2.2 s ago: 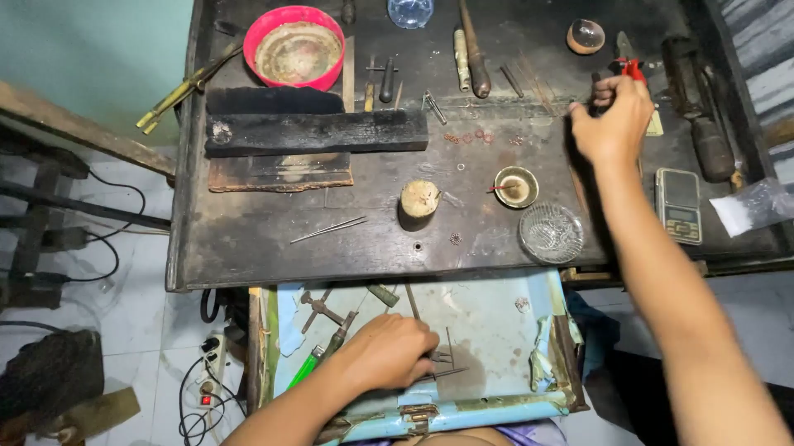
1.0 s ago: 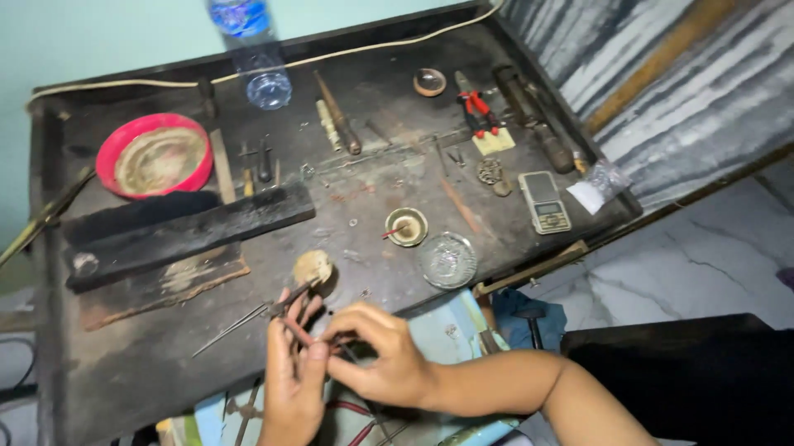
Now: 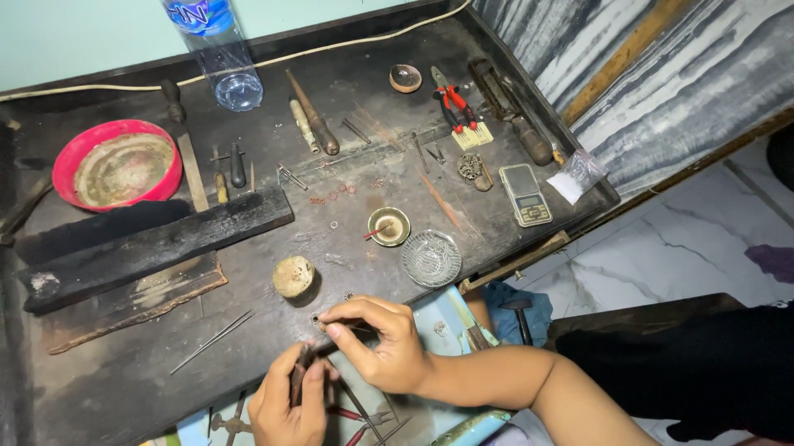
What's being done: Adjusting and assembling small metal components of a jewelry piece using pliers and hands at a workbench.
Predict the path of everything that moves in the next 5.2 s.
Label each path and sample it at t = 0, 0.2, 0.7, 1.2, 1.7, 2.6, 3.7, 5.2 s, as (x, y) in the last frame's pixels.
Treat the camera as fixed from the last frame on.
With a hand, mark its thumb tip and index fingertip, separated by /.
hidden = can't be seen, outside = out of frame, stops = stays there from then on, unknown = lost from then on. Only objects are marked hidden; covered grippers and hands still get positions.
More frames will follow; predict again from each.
small cutting pliers with worn red-black handles: (300, 369) (312, 360) (310, 362) (309, 360) (309, 362) (312, 351) (322, 367) (324, 394)
tiny metal jewelry component: hidden (322, 324) (324, 328) (326, 331) (326, 333) (312, 337) (317, 360) (321, 392)
left hand: (314, 364)/(307, 344) (321, 363)/(316, 332) (316, 359)/(313, 328) (315, 356)/(312, 326) (316, 357)/(317, 334) (316, 347)/(321, 331) (313, 367)/(322, 349) (330, 378)/(327, 387)
right hand: (332, 325)/(325, 320) (332, 325)/(315, 315) (327, 335)/(313, 331) (326, 334)/(312, 330) (326, 335)/(314, 335) (318, 340)/(322, 338) (327, 361)/(327, 358) (327, 396)/(331, 388)

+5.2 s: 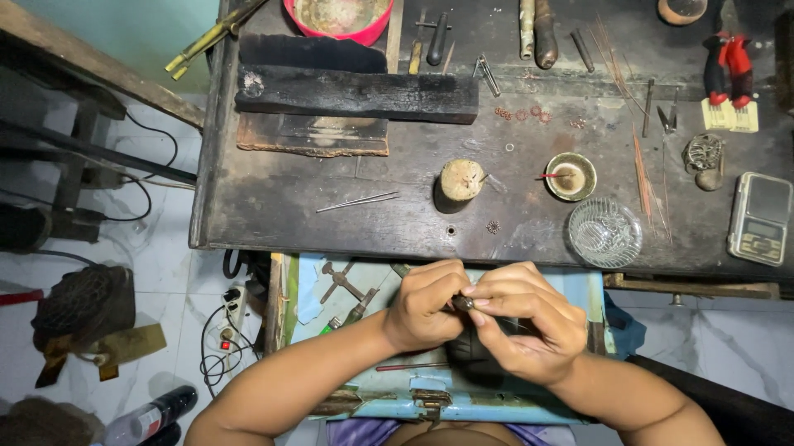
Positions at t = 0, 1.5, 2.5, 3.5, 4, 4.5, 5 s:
small cutting pliers with worn red-black handles: (458, 304) (447, 343) (444, 290) (444, 289) (431, 239) (389, 224) (389, 224)
tiny metal jewelry component: (469, 302) (464, 351) (467, 279) (462, 277) hidden hidden hidden
left hand: (472, 293)/(462, 299) (469, 334)/(437, 336) (466, 298)/(472, 305) (467, 286)/(471, 303) (436, 250)/(445, 242) (455, 252)/(479, 255) (436, 245)/(445, 249)
right hand: (473, 309)/(480, 305) (465, 357)/(477, 352) (476, 288)/(481, 281) (467, 277)/(472, 281) (527, 224)/(537, 239) (476, 244)/(467, 243) (477, 264)/(483, 210)

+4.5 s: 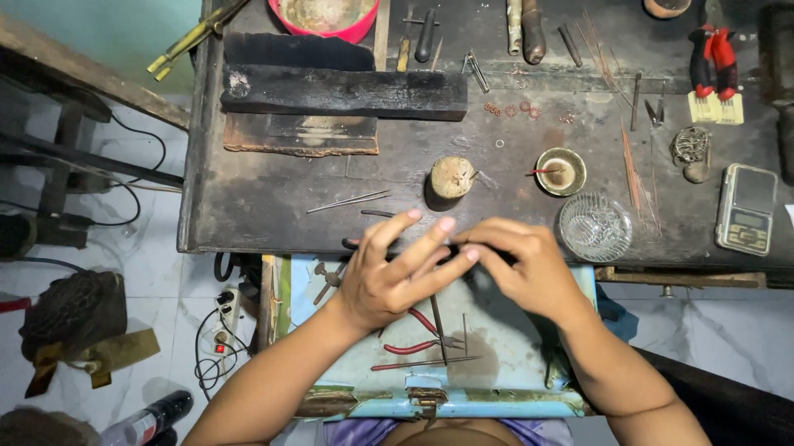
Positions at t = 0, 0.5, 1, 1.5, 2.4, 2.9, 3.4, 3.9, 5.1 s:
small round filigree jewelry piece: (480, 224) (479, 223) (479, 222) (459, 248) (455, 259) (455, 261) (453, 263) (454, 266) (451, 255)
left hand: (448, 251)/(471, 254) (429, 245)/(437, 249) (425, 247)/(430, 248) (431, 261)/(439, 258) (431, 265)/(437, 263) (432, 262)/(438, 260) (432, 264)/(438, 262) (436, 265)/(444, 262) (435, 259)/(439, 253)
right hand: (469, 242)/(460, 242) (470, 263)/(475, 208) (478, 225)/(473, 211) (472, 259)/(466, 238) (468, 268)/(461, 249) (467, 271)/(461, 254) (471, 267)/(464, 256) (470, 269)/(462, 258) (462, 255)/(457, 243)

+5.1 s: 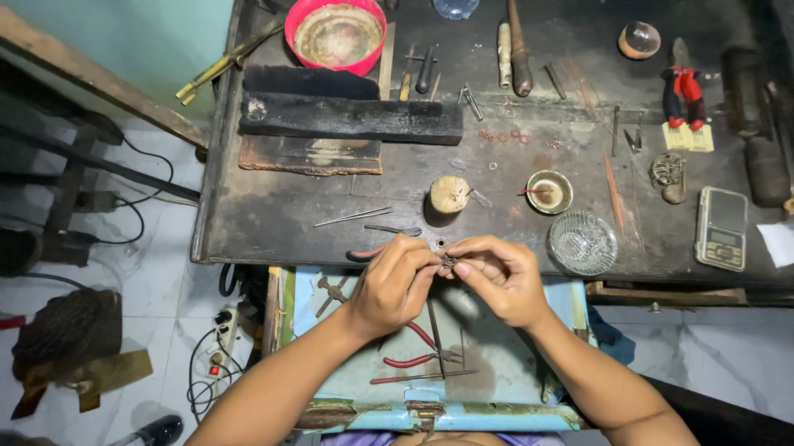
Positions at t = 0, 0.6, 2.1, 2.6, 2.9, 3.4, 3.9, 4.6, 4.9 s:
right hand: (458, 265)/(453, 253) (445, 257)/(439, 245) (451, 265)/(452, 247) (452, 277)/(457, 251) (455, 275)/(458, 256) stops

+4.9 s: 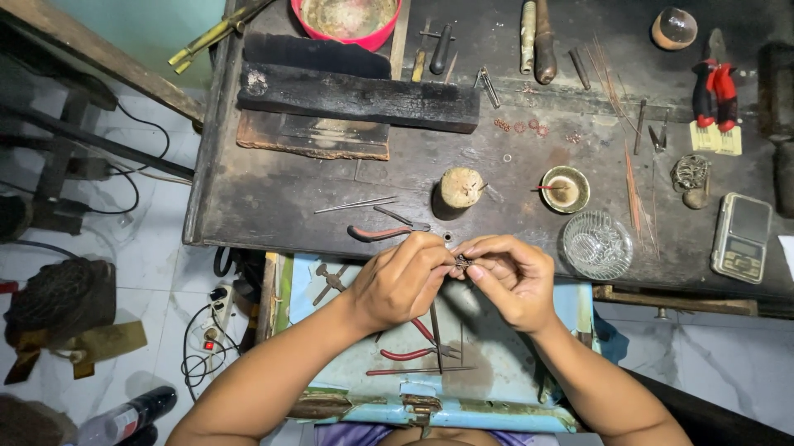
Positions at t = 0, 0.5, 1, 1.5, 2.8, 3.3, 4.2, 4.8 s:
small cutting pliers with worn red-black handles: (392, 227) (392, 227) (392, 227) (392, 227) (403, 227) (455, 246) (447, 231) (453, 236)
small round filigree jewelry piece: (460, 261) (461, 261) (461, 262) (466, 271) (515, 247) (515, 245) (516, 241) (519, 238)
left hand: (448, 265)/(455, 259) (449, 264)/(455, 260) (450, 266)/(454, 261) (451, 275)/(455, 268) (392, 243)/(389, 219) (451, 267)/(462, 236) (419, 239)/(439, 212) (423, 238)/(446, 224)
right hand: (470, 268)/(468, 256) (466, 268)/(471, 257) (462, 269)/(470, 259) (460, 279)/(472, 267) (515, 251)/(531, 246) (515, 249)/(530, 246) (517, 246)/(533, 241) (519, 241)/(534, 238)

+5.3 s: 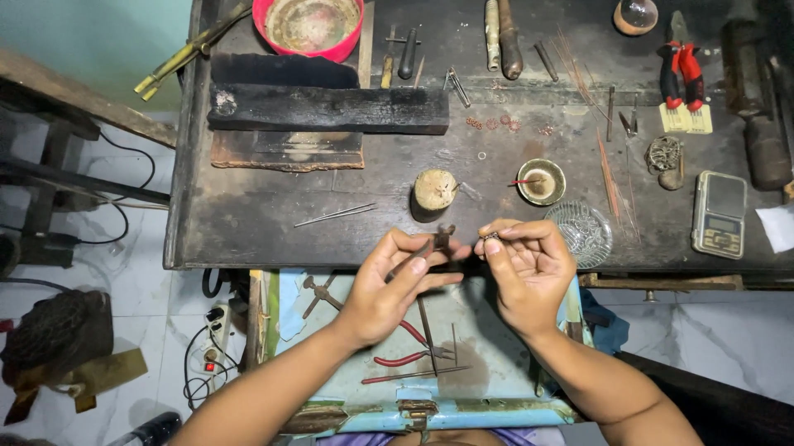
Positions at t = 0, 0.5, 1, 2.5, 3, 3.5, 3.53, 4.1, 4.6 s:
small cutting pliers with worn red-black handles: (424, 251) (448, 270) (454, 272) (454, 275) (455, 274) (456, 281) (456, 281) (457, 281) (454, 275)
small round filigree jewelry piece: (489, 235) (489, 244) (483, 250) (480, 255) (480, 255) (481, 264) (481, 264) (481, 263) (475, 256)
left hand: (425, 261)/(428, 251) (448, 284)/(453, 255) (454, 291)/(457, 255) stops
right hand: (490, 239)/(506, 236) (490, 252)/(504, 248) (484, 258)/(500, 254) (482, 261)/(497, 258) (484, 262)/(499, 259) (482, 271)/(501, 267) (482, 270)/(501, 267) (482, 270)/(499, 268) (480, 264)/(495, 258)

